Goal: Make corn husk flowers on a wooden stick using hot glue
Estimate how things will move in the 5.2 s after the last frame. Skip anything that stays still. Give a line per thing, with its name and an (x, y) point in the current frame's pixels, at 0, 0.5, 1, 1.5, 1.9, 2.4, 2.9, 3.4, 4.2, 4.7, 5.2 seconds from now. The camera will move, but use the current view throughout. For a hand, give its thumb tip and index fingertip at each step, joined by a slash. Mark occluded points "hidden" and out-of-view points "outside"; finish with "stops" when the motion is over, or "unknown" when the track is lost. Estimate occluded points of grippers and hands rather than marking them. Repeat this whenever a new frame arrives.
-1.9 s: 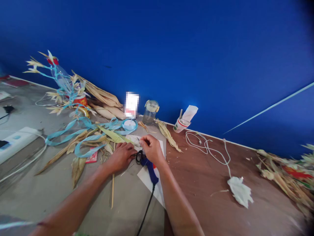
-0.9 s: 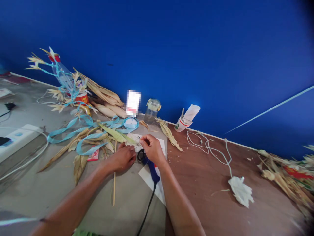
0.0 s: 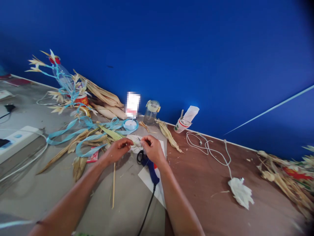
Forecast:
small bunch of thin corn husk strips: (141, 141) (137, 142) (137, 144) (137, 142) (138, 142) (138, 142) (134, 146) (139, 141) (137, 142) (133, 146) (136, 146)
left hand: (131, 147)/(133, 145) (133, 145)/(135, 140) (134, 147)/(136, 140) (132, 142)/(133, 142) (135, 147)/(137, 143) (134, 147)/(135, 144) (128, 139)/(127, 136) (129, 153)/(134, 154) (132, 144)/(129, 147) (136, 148)/(134, 151) (136, 149)/(135, 150)
right hand: (142, 142)/(141, 143) (140, 142)/(139, 144) (139, 142)/(139, 145) (140, 142)/(139, 144) (140, 142)/(140, 144) (140, 143)/(140, 145) (138, 149)/(136, 151) (142, 143)/(140, 144) (140, 144)/(139, 145) (135, 147)/(133, 150) (139, 142)/(139, 143)

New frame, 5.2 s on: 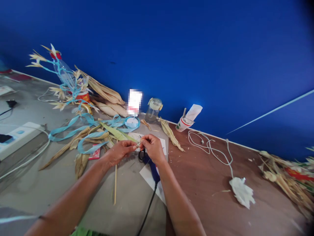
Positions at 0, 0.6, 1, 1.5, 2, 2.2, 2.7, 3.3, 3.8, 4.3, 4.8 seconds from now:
small bunch of thin corn husk strips: (138, 144) (137, 144) (138, 141) (140, 142) (139, 143) (139, 142) (138, 143) (132, 139) (132, 139) stops
left hand: (138, 147)/(137, 148) (138, 145)/(135, 149) (134, 142)/(136, 141) (137, 146)/(139, 143) (138, 147)/(137, 146) (138, 146)/(136, 145) (138, 146)/(136, 145) (132, 141)/(130, 140) stops
right hand: (141, 139)/(142, 141) (138, 143)/(138, 144) (145, 137)/(145, 138) (142, 139)/(142, 141) (141, 140)/(140, 141) (143, 140)/(142, 142) (141, 143)/(140, 144) (138, 151)/(136, 153) (131, 171)/(133, 173) (149, 160)/(149, 164) (151, 168)/(158, 153)

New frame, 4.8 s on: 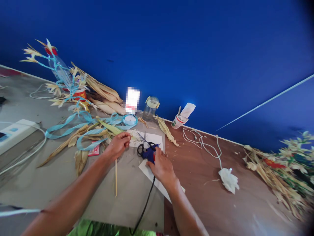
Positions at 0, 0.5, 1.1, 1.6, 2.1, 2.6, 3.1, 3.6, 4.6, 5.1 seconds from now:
blue hot glue gun: (150, 155) (149, 156) (149, 156) (158, 143) (162, 144) (152, 144) (146, 150) (144, 149) stops
right hand: (149, 162)/(155, 148) (149, 164)/(154, 158) (151, 166)/(154, 156) (155, 153)/(158, 146) (155, 153)/(153, 147) (144, 151)/(143, 149) (140, 157)/(141, 156) stops

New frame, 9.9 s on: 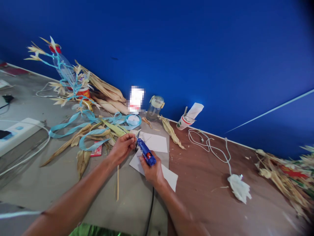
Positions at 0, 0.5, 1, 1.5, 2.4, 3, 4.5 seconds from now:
blue hot glue gun: (147, 152) (147, 152) (147, 152) (148, 152) (158, 150) (163, 160) (164, 155)
right hand: (142, 157)/(143, 157) (142, 157)/(143, 157) (142, 157)/(143, 157) (143, 157)/(144, 157) (150, 153)/(150, 152) (162, 166)/(164, 161) (146, 141)/(149, 148)

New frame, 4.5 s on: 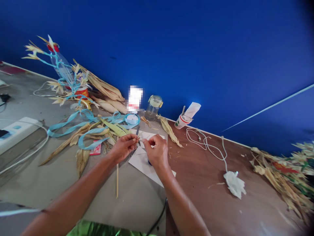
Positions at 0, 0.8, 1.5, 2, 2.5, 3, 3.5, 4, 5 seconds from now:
white paper sheet: (148, 169) (148, 169) (148, 169) (158, 178) (174, 178) (161, 178) stops
small corn husk petal: hidden hidden hidden hidden hidden (144, 152) (142, 136) (141, 135) (140, 135)
right hand: (145, 139)/(147, 146) (143, 149)/(138, 145) (139, 154)/(137, 154) (138, 153)/(142, 159) (144, 165)/(139, 166) (145, 152)/(143, 151) (144, 135)/(145, 138) (144, 134)/(144, 137) (140, 138)/(142, 134)

